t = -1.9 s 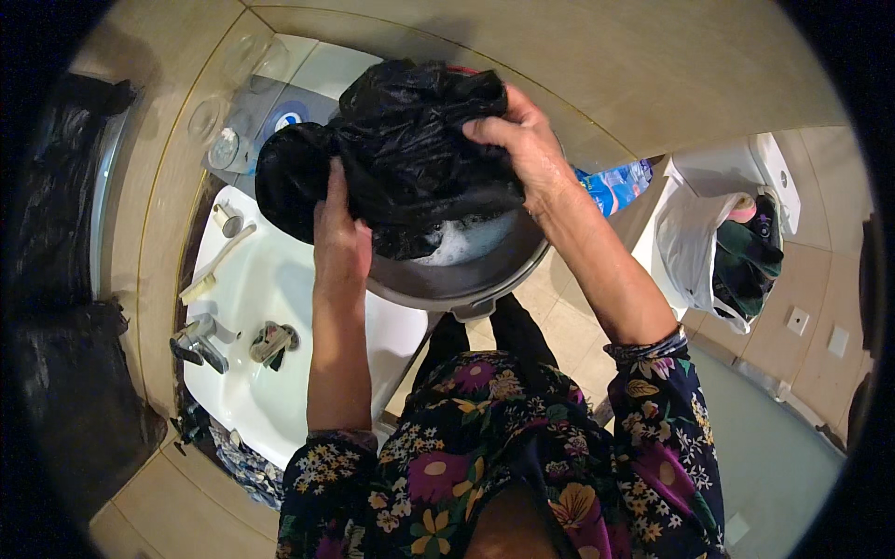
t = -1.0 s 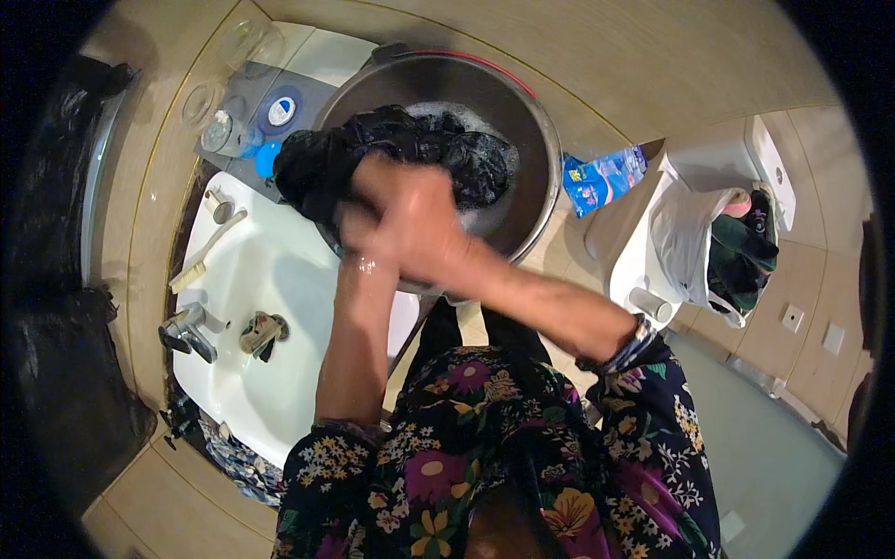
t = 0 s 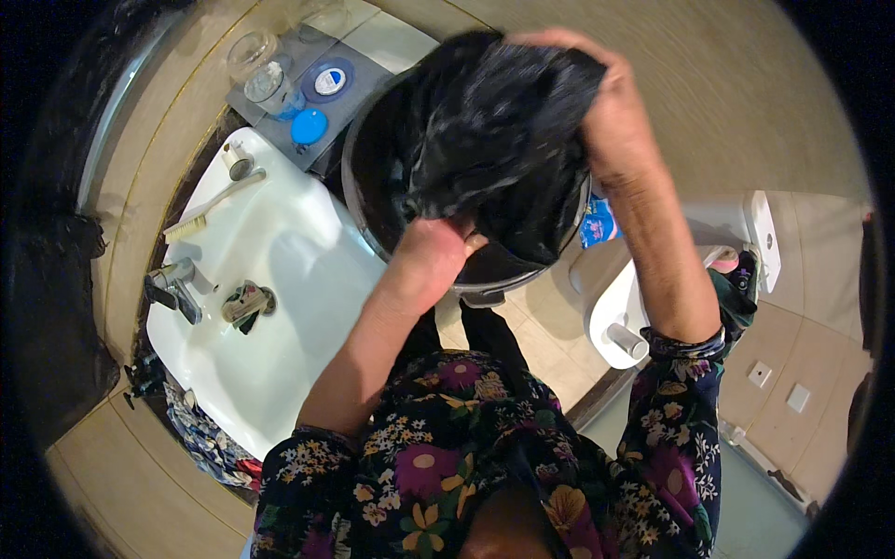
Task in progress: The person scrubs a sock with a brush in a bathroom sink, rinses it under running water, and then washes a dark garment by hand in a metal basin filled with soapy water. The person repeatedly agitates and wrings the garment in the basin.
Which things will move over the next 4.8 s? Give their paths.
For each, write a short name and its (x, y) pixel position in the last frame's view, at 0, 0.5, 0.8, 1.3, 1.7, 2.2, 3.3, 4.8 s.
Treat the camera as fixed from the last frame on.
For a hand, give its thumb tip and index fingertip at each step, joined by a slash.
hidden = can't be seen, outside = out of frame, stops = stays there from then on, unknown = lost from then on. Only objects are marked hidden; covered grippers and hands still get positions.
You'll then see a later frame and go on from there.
black wet garment: (489, 140) (470, 171) (447, 175) (450, 165) (507, 169) (550, 146) (458, 185) (452, 169)
left hand: (431, 211)/(478, 174) (390, 117)/(431, 110) (401, 154)/(429, 140) (405, 129)/(426, 121) (428, 69)/(464, 63) (468, 126)/(520, 132) (424, 169)/(450, 150) (398, 138)/(428, 132)
right hand: (538, 70)/(512, 45) (423, 294)/(413, 281) (432, 175)/(427, 143) (467, 170)/(463, 136) (584, 316)/(594, 140) (596, 135)/(588, 61) (423, 228)/(429, 222) (409, 166)/(416, 154)

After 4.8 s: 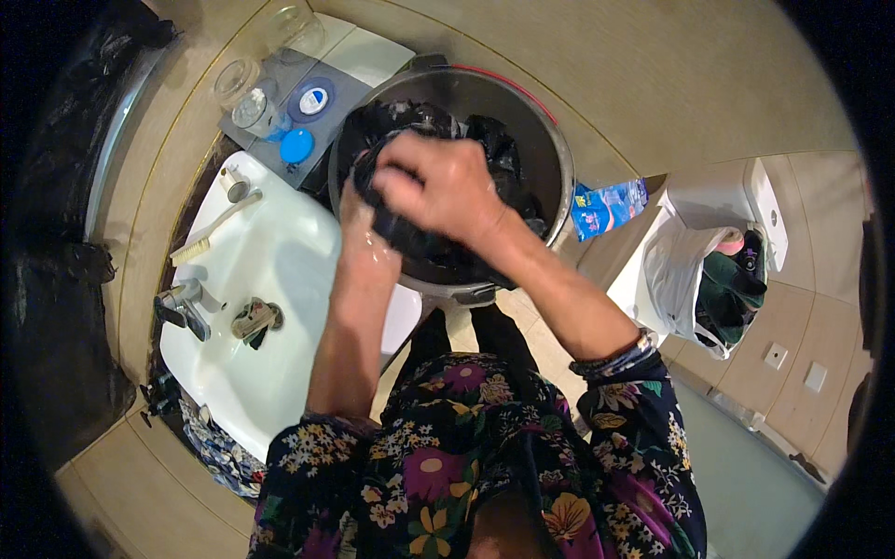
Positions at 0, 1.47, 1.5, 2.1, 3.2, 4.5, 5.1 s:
black wet garment: (434, 175) (437, 195) (435, 190) (439, 176) (443, 175) (448, 169) (428, 171)
left hand: (380, 150)/(409, 142) (384, 180)/(414, 163) (386, 179)/(414, 164) (383, 147)/(394, 131) (386, 164)/(418, 160) (427, 180)/(416, 161) (360, 119)/(403, 116)
right hand: (390, 176)/(396, 164) (395, 269)/(375, 241) (401, 231)/(388, 201) (479, 163)/(470, 121) (390, 266)/(394, 243) (467, 112)/(460, 84) (396, 232)/(386, 211)

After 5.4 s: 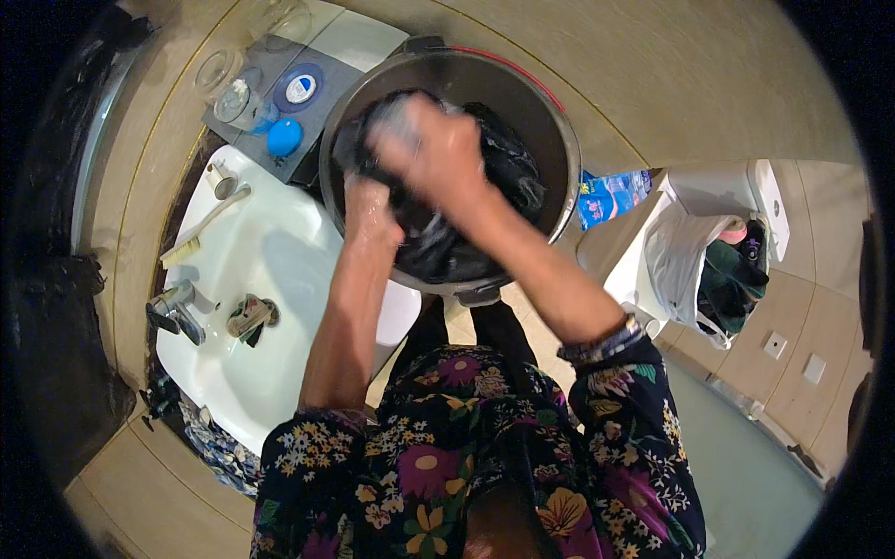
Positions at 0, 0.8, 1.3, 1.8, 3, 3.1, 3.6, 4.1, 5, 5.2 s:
black wet garment: (441, 182) (417, 182) (427, 164) (436, 170) (451, 190) (455, 191) (450, 180) (436, 184) (454, 189) (450, 185)
left hand: (376, 142)/(392, 137) (375, 144)/(401, 124) (361, 127)/(387, 118) (401, 137)/(425, 127) (376, 153)/(400, 146) (386, 153)/(405, 148) (389, 125)/(409, 115) (384, 141)/(379, 135) (400, 127)/(410, 125) (391, 122)/(385, 116)
right hand: (377, 148)/(397, 129) (429, 111)/(416, 100) (416, 212)/(398, 178) (387, 198)/(389, 173) (391, 133)/(406, 114) (400, 133)/(415, 114) (470, 88)/(481, 85) (413, 214)/(434, 142) (425, 113)/(430, 92) (453, 127)/(450, 111)

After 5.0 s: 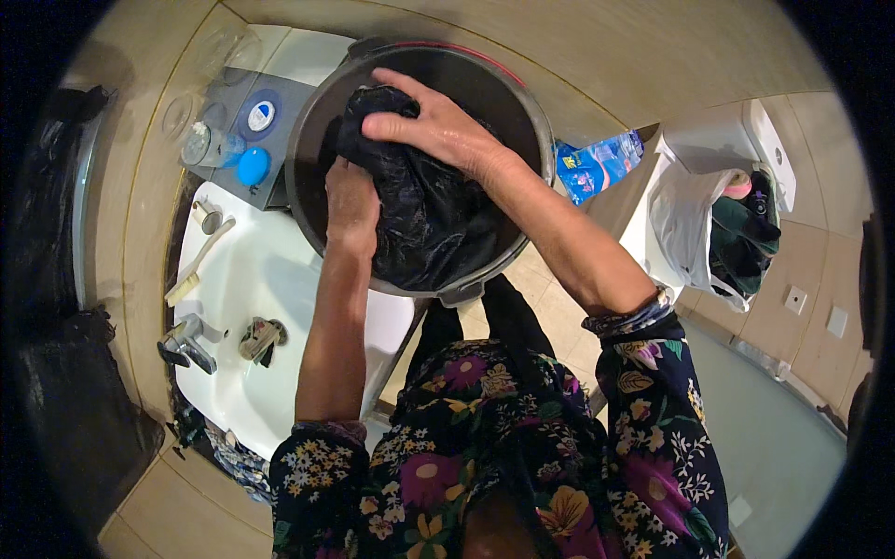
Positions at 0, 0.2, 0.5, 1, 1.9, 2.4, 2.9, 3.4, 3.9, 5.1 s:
black wet garment: (420, 189) (417, 186) (412, 177) (408, 177) (307, 83) (404, 140) (405, 198) (415, 177) (399, 168) (399, 170)
left hand: (352, 139)/(367, 133) (343, 135)/(341, 129) (312, 149)/(363, 128) (309, 175)/(310, 145) unknown
right hand: (370, 121)/(377, 97) (405, 127)/(401, 110) (336, 272)/(330, 242) (312, 228)/(322, 209) outside (614, 168)/(527, 123) (442, 241)/(398, 172) (347, 141)/(377, 134) (398, 94)/(414, 95) (348, 120)/(378, 119)

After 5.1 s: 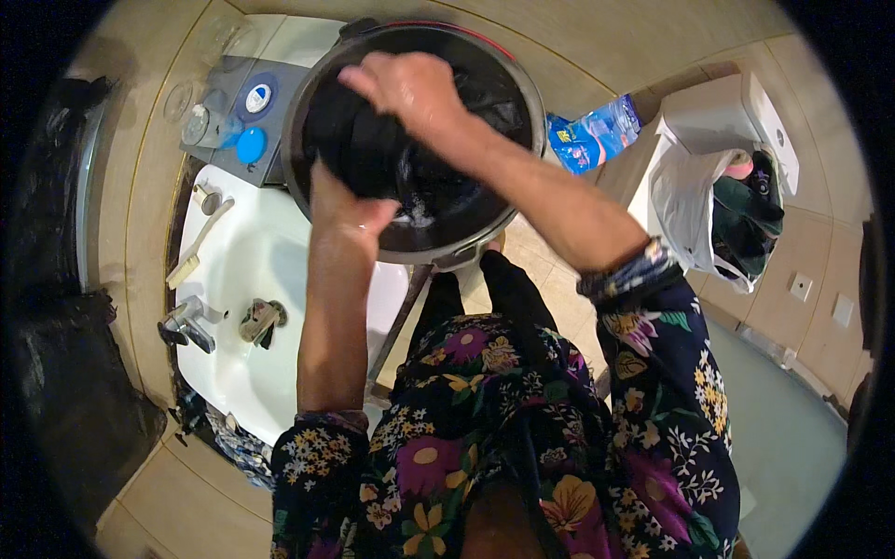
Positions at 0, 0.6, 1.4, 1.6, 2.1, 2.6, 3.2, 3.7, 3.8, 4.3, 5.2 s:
black wet garment: (392, 140) (352, 98) (340, 129) (355, 150) (373, 134) (369, 120) (375, 133) (375, 93) (373, 87) (346, 94) (322, 130)
left hand: (333, 120)/(358, 110) (274, 82)/(307, 54) (290, 128)/(314, 112) (326, 144)/(343, 128) (360, 114)/(379, 95) (319, 116)/(349, 100) (334, 131)/(354, 120) (282, 113)/(326, 81) (331, 139)/(364, 109) (297, 44)/(331, 27) (310, 132)/(343, 116)
right hand: (340, 92)/(370, 91) (320, 52)/(337, 16) (406, 158)/(366, 89) (349, 284)/(282, 231) (350, 92)/(371, 68) (419, 71)/(429, 52) (352, 114)/(361, 103) (422, 30)/(430, 30) (440, 7)/(440, 15) (421, 150)/(417, 38) (375, 146)/(340, 113)

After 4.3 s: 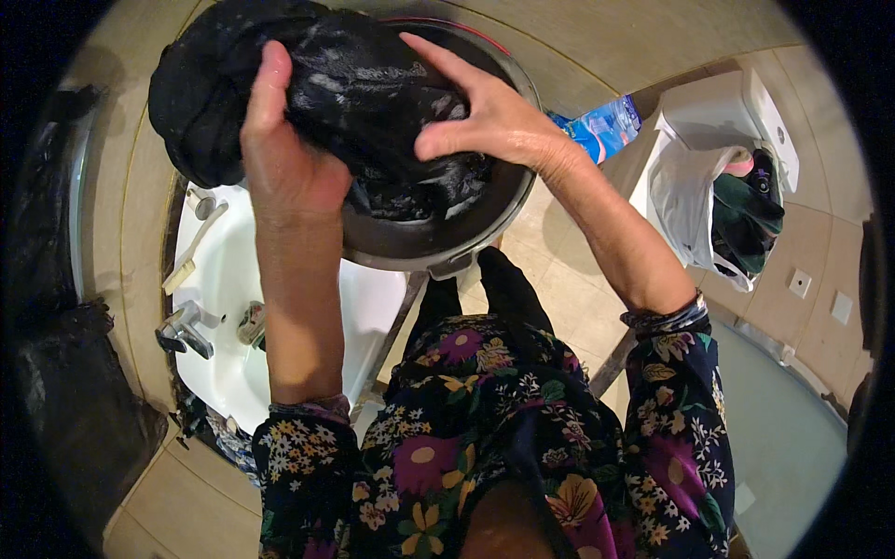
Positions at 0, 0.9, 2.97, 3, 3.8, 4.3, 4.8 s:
black wet garment: (336, 98) (313, 134) (332, 94) (333, 93) (313, 119) (330, 110) (287, 99)
left hand: (281, 47)/(319, 26) (301, 136)/(335, 117) (336, 75)/(354, 73) (343, 79)/(357, 76) (364, 102)/(380, 81) (341, 87)/(362, 75) (273, 58)/(300, 53)
right hand: (415, 156)/(410, 35) (367, 153)/(329, 120) (451, 53)/(427, 55) (443, 55)/(432, 48) (334, 100)/(371, 75) (419, 67)/(438, 59) (394, 149)/(392, 130)

